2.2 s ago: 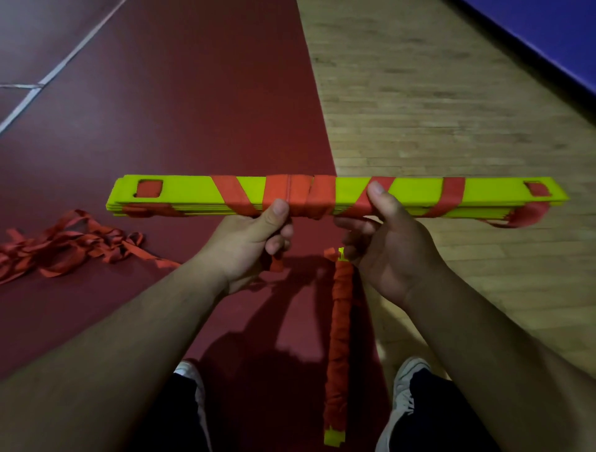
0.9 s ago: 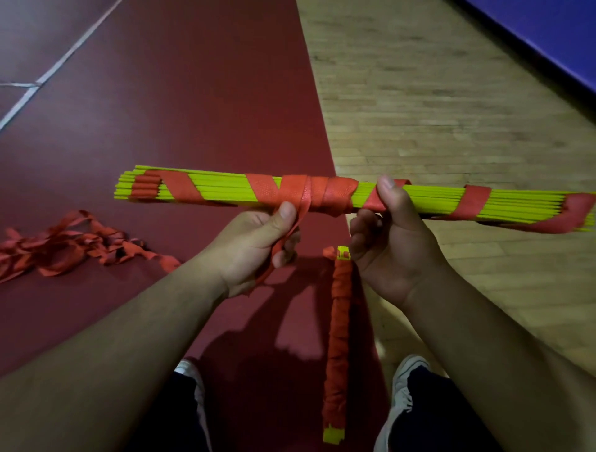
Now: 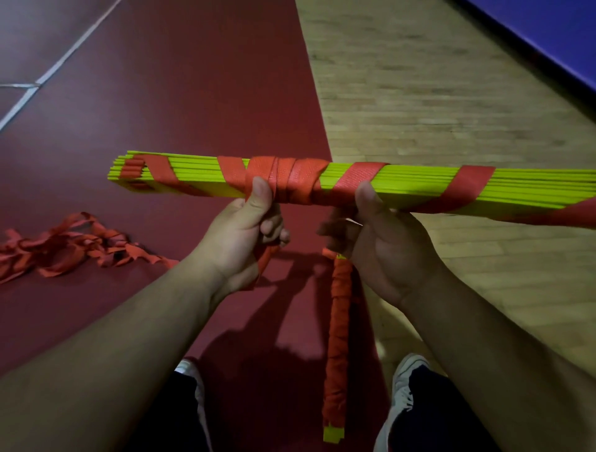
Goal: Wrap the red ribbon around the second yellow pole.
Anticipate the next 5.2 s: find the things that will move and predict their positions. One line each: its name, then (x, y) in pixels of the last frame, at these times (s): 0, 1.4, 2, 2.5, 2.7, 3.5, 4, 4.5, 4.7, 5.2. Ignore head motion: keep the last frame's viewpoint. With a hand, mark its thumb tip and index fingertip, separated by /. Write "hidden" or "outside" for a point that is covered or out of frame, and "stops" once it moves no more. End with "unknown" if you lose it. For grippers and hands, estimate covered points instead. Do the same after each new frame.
bundle of yellow slats: (345, 184) (356, 193) (357, 191) (350, 192) (342, 192) (370, 188) (349, 194) (339, 194) (335, 190) (353, 176)
long red ribbon: (277, 180) (291, 189) (292, 185) (292, 185) (293, 186) (301, 182) (294, 186) (291, 185) (291, 182) (287, 171)
left hand: (264, 182)/(264, 219) (292, 198)/(275, 235) (286, 190)/(276, 238) (282, 189)/(296, 230) (285, 191)/(307, 223) (271, 178)/(297, 219) (281, 191)/(304, 222) (278, 189)/(296, 235) (278, 185)/(287, 230) (275, 186)/(289, 227)
right hand: (359, 191)/(330, 193) (381, 178)/(339, 195) (386, 175)/(337, 194) (386, 175)/(338, 197) (385, 176)/(336, 198) (372, 179)/(368, 177) (379, 177)/(345, 181) (384, 169)/(338, 183) (378, 167)/(332, 180) (374, 165)/(357, 177)

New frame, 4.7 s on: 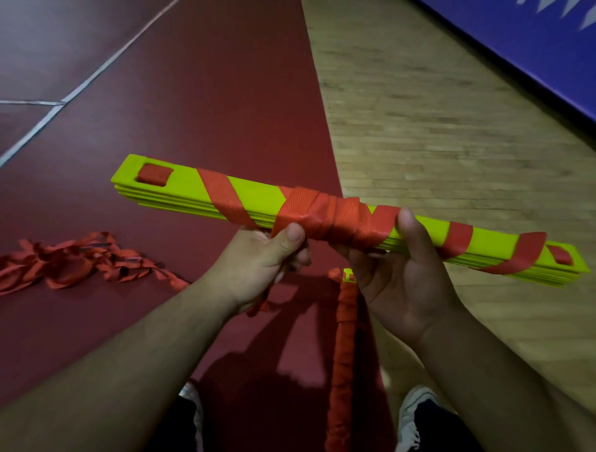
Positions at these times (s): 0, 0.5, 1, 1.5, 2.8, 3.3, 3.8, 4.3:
bundle of yellow slats: (352, 222) (370, 209) (368, 216) (356, 218) (363, 225) (373, 225) (376, 223) (364, 223)
long red ribbon: (309, 213) (306, 202) (312, 205) (310, 207) (297, 214) (292, 213) (307, 214) (300, 211)
left hand: (299, 218)/(303, 259) (294, 217)/(305, 255) (299, 207)/(283, 265) (306, 218)/(285, 261) (279, 218)/(294, 225) (258, 208)/(301, 236) (284, 215)/(314, 246) (273, 200)/(288, 243)
right hand: (394, 201)/(347, 211) (390, 200)/(372, 209) (408, 204)/(371, 213) (413, 206)/(357, 217) (401, 212)/(351, 220) (378, 226)/(349, 203) (407, 212)/(357, 215) (397, 205)/(341, 217)

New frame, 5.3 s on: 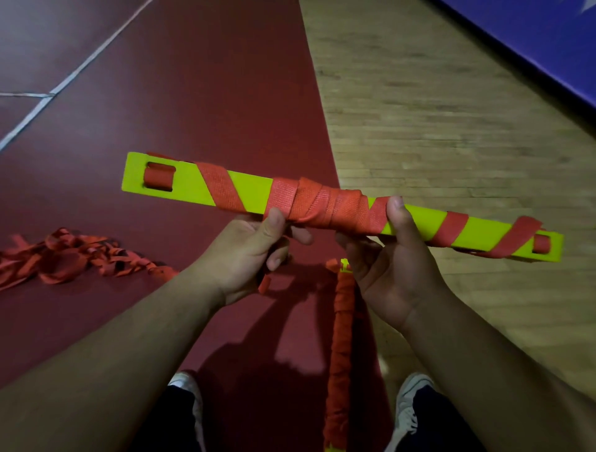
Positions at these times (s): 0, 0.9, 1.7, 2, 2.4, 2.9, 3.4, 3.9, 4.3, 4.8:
bundle of yellow slats: (346, 211) (362, 214) (372, 205) (378, 208) (377, 209) (378, 206) (375, 208) (377, 203) (367, 206) (383, 210)
left hand: (281, 206)/(310, 241) (282, 209)/(298, 244) (287, 209)/(283, 231) (293, 224)/(303, 216) (300, 229)/(302, 226) (279, 189)/(300, 227) (280, 189)/(285, 245) (289, 201)/(304, 225) (296, 215)/(300, 180) (276, 195)/(292, 218)
right hand: (387, 196)/(353, 205) (366, 214)/(333, 210) (378, 206)/(350, 194) (376, 206)/(350, 198) (377, 207)/(353, 201) (382, 201)/(355, 198) (378, 203)/(352, 200) (381, 196)/(362, 185) (401, 186)/(362, 193) (361, 198)/(355, 180)

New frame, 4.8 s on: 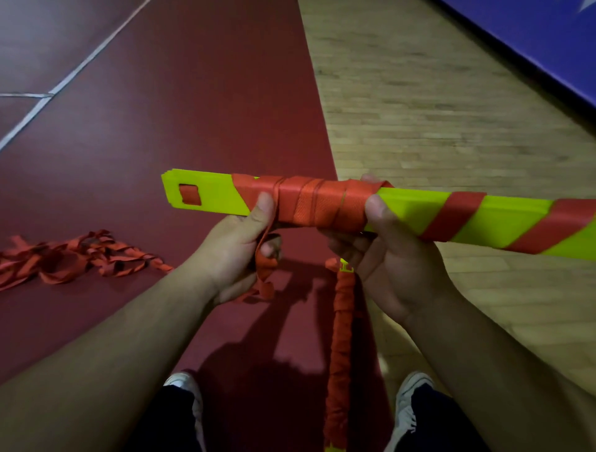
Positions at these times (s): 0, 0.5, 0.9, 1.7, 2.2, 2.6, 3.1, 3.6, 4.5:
bundle of yellow slats: (382, 209) (377, 207) (382, 209) (377, 207) (368, 211) (369, 209) (370, 209) (362, 204) (377, 207)
long red ribbon: (296, 200) (305, 205) (307, 206) (300, 205) (298, 206) (286, 200) (294, 204) (289, 200) (289, 200)
left hand: (274, 194)/(290, 218) (292, 227)/(305, 253) (297, 217)/(281, 264) (287, 217)/(281, 265) (283, 208)/(310, 214) (252, 184)/(256, 239) (276, 212)/(310, 202) (285, 196)/(281, 229) (258, 184)/(263, 237)
right hand: (359, 197)/(354, 180) (397, 190)/(360, 200) (396, 188)/(364, 200) (387, 195)/(357, 209) (389, 198)/(352, 218) (352, 218)/(349, 181) (382, 207)/(358, 196) (381, 201)/(344, 195) (350, 226)/(349, 182)

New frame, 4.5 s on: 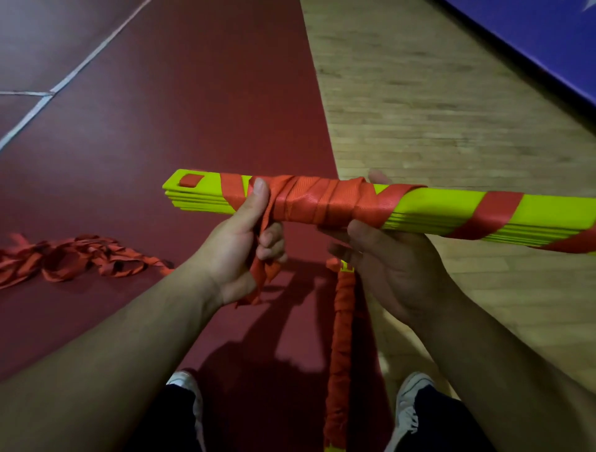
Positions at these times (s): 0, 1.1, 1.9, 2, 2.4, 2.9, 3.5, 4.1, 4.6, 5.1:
bundle of yellow slats: (380, 206) (395, 213) stops
long red ribbon: (291, 199) (301, 205) (302, 206) (306, 206) (303, 206) (304, 211) (303, 212) stops
left hand: (260, 182)/(265, 237) (265, 208)/(264, 236) (271, 201)/(283, 230) (285, 206)/(282, 227) (282, 205)/(282, 228) (288, 212)/(294, 233) (285, 216)/(284, 242) (288, 214)/(284, 240) (285, 214)/(291, 241) (287, 223)/(293, 240)
right hand: (352, 226)/(351, 181) (350, 219)/(360, 195) (364, 211)/(368, 192) (365, 211)/(373, 188) (365, 210)/(374, 194) (359, 216)/(369, 194) (358, 218)/(372, 191) (352, 217)/(370, 200) (361, 216)/(369, 195) (351, 218)/(371, 203)

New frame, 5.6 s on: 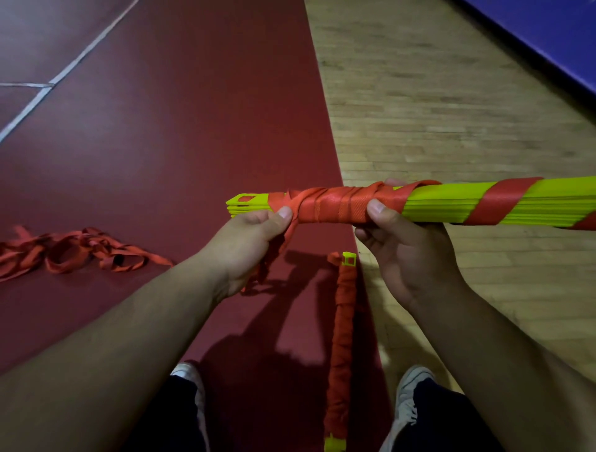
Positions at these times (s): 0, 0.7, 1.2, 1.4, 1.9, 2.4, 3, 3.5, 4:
bundle of yellow slats: (400, 203) (398, 205) (387, 199) (381, 195) (389, 198) (394, 191) (387, 194) (397, 178) (400, 196)
long red ribbon: (305, 205) (304, 208) (300, 192) (297, 186) (293, 185) (300, 187) (299, 184) (299, 193) (305, 196)
left hand: (294, 208)/(298, 233) (289, 208)/(288, 233) (286, 193)/(285, 220) (274, 182)/(277, 210) (262, 177)/(291, 203) (276, 180)/(290, 189) (285, 200)/(291, 164) (272, 184)/(311, 204) (302, 213)/(301, 215)
right hand: (368, 207)/(380, 184) (361, 211)/(373, 197) (372, 191)/(370, 192) (379, 189)/(360, 185) (367, 195)/(358, 184) (374, 185)/(370, 175) (382, 193)/(370, 192) (370, 192)/(365, 186) (393, 181)/(381, 181)

